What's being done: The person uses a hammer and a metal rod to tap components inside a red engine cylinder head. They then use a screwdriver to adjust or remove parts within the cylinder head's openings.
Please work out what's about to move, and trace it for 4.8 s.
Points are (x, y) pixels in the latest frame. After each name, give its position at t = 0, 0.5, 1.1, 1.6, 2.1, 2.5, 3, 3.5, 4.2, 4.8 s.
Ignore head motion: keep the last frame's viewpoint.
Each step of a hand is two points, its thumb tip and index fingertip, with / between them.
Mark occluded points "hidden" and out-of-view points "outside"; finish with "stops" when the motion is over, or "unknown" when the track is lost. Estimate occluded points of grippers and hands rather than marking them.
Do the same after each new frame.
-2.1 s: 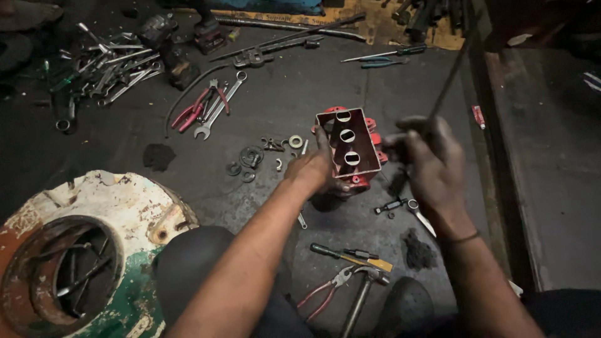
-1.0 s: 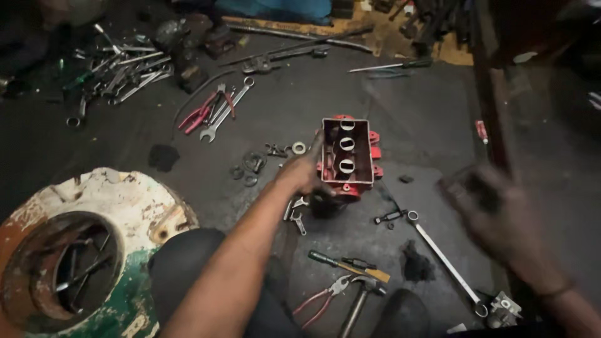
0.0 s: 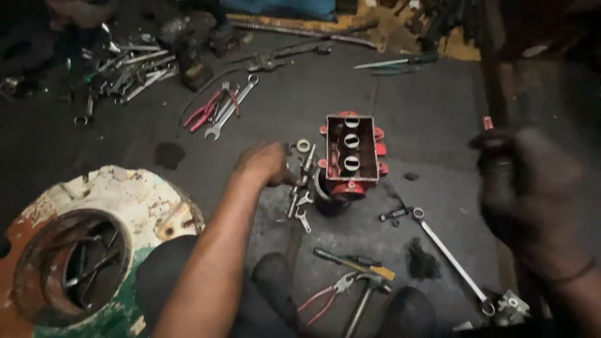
long black-handled screwdriver: (496, 141) (461, 169) (412, 210) (408, 205) (394, 188) (395, 188) (399, 188) (394, 190) (399, 194) (441, 206)
left hand: (297, 187)/(284, 157) (301, 182)/(290, 150) (330, 141)/(311, 129) (337, 135)/(328, 119) (328, 143)/(328, 123) (327, 141)/(324, 121) (330, 140)/(326, 120) (321, 144)/(315, 134) (315, 161)/(310, 161) (322, 153)/(314, 157)
right hand: (488, 163)/(482, 157) (440, 195)/(441, 185) (423, 235)/(422, 246) (404, 228)/(405, 252) (394, 220)/(402, 247) (392, 224)/(402, 247) (404, 216)/(408, 234) (390, 217)/(396, 236) (362, 224)/(377, 238) (390, 231)/(388, 243)

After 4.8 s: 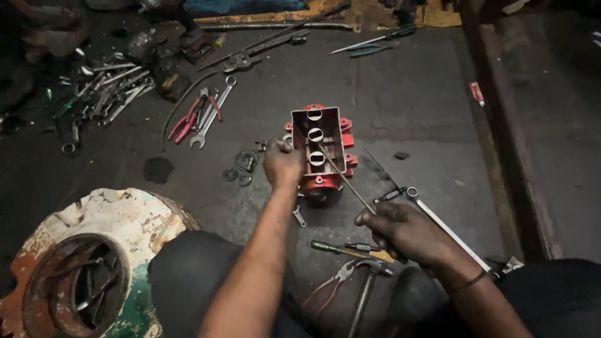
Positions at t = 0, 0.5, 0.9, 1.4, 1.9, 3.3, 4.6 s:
long black-handled screwdriver: (358, 195) (409, 224) (392, 262) (370, 248) stops
steel claw hammer: (364, 294) (364, 294) (364, 294) (363, 281) (340, 266) (296, 181) (392, 239)
left hand: (297, 146)/(290, 152) (303, 148)/(292, 147) (309, 149)/(292, 147) (305, 158)/(300, 153) (306, 155)/(298, 153) (305, 162)/(305, 160) (306, 162)/(303, 158)
right hand: (364, 218)/(365, 231) (394, 246)/(389, 249) (371, 290)/(376, 291) (351, 294)/(357, 297) (340, 274)/(341, 284) (340, 202)/(355, 202) (384, 269)/(385, 257)

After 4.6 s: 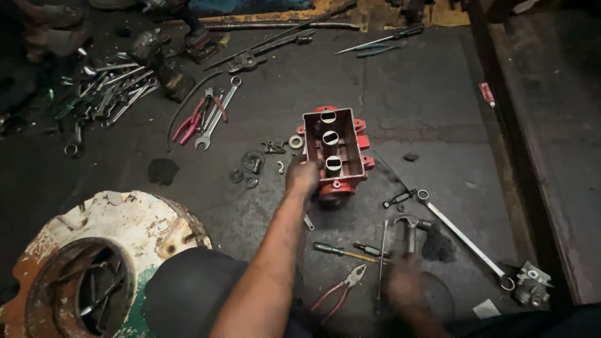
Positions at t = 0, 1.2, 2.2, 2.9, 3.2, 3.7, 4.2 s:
long black-handled screwdriver: (381, 266) (384, 216) (377, 216) (371, 205) (362, 216) (347, 216) (345, 218)
steel claw hammer: (410, 244) (398, 219) stops
left hand: (319, 164)/(315, 160) (316, 153)/(311, 150) (314, 139)/(305, 121) (312, 141)/(307, 118) (309, 144)/(304, 120) stops
right hand: (395, 272)/(397, 259) (379, 239)/(387, 217) (394, 249)/(386, 221) (382, 229)/(380, 213) (365, 226)/(353, 233) (344, 225)/(348, 240) (340, 232)/(343, 247)

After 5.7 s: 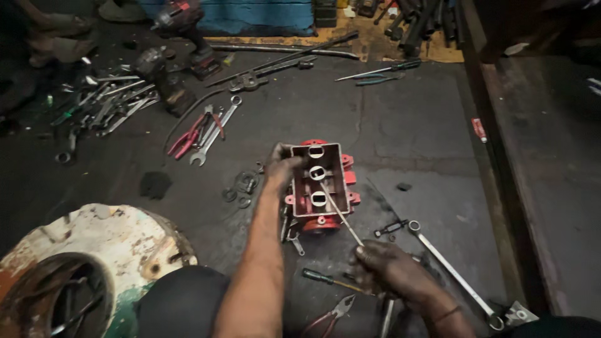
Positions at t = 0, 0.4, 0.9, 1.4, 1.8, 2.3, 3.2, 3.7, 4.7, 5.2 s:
red engine housing: (319, 186) (318, 189) (315, 185) (319, 187) (322, 182) (321, 176) (328, 176) (330, 177) (326, 185) (322, 182)
long black-handled screwdriver: (353, 233) (339, 241) (337, 231) (349, 238) (359, 247) stops
steel claw hammer: (388, 314) (388, 314) (388, 314) (388, 314) (388, 314) (411, 280) hidden hidden (332, 267) (312, 260)
left hand: (301, 160)/(298, 148) (301, 162)/(305, 144) (299, 161)/(303, 146) (302, 158)/(303, 143) (307, 166)/(296, 160) (301, 159)/(296, 161) (291, 163)/(305, 165) (313, 174)/(305, 160) (296, 159)/(308, 166) (302, 166)/(306, 166)
right hand: (357, 251)/(350, 264) (353, 252)/(338, 263) (349, 242)/(333, 248) (352, 246)/(342, 262) (385, 293)/(387, 312) (394, 257)/(393, 279) (377, 229)/(385, 220) (386, 231)/(400, 233) (395, 236)/(398, 246) (373, 235)/(385, 235)

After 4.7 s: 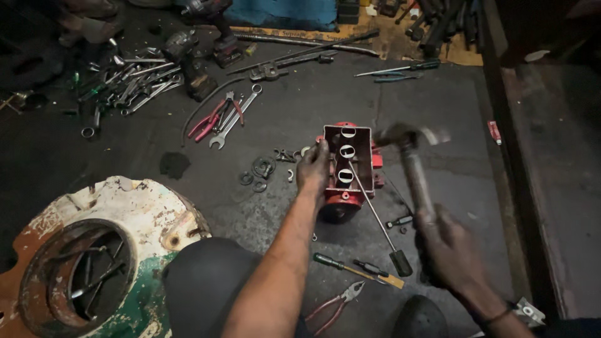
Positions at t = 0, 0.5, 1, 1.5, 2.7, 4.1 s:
steel claw hammer: (416, 180) (380, 182) (380, 192) (383, 185) (418, 168) (405, 281)
left hand: (322, 138)/(332, 147) (327, 146)/(330, 147) (335, 160)/(334, 142) (336, 157)/(332, 142) (313, 140)/(329, 151) (334, 159)/(324, 147)
right hand: (419, 211)/(419, 223) (398, 209)/(408, 211) (393, 215)/(407, 221) (398, 215)/(409, 219) (414, 207)/(428, 192) (397, 229)/(386, 238)

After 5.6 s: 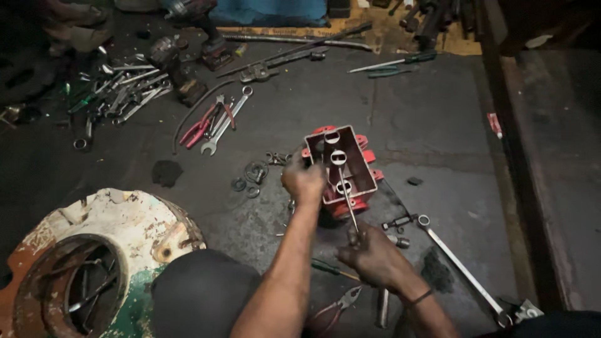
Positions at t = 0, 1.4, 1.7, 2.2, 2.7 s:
long black-handled screwdriver: (354, 222) (377, 229) (373, 221) (413, 214) (406, 246)
left hand: (317, 162)/(306, 143) (317, 161)/(305, 134) (321, 158)/(306, 131) (323, 155)/(308, 133) (317, 174)/(320, 152)
right hand: (339, 252)/(353, 243) (375, 242)/(367, 221) (369, 242)/(365, 227) (408, 236)/(400, 241) (386, 255)/(397, 248)

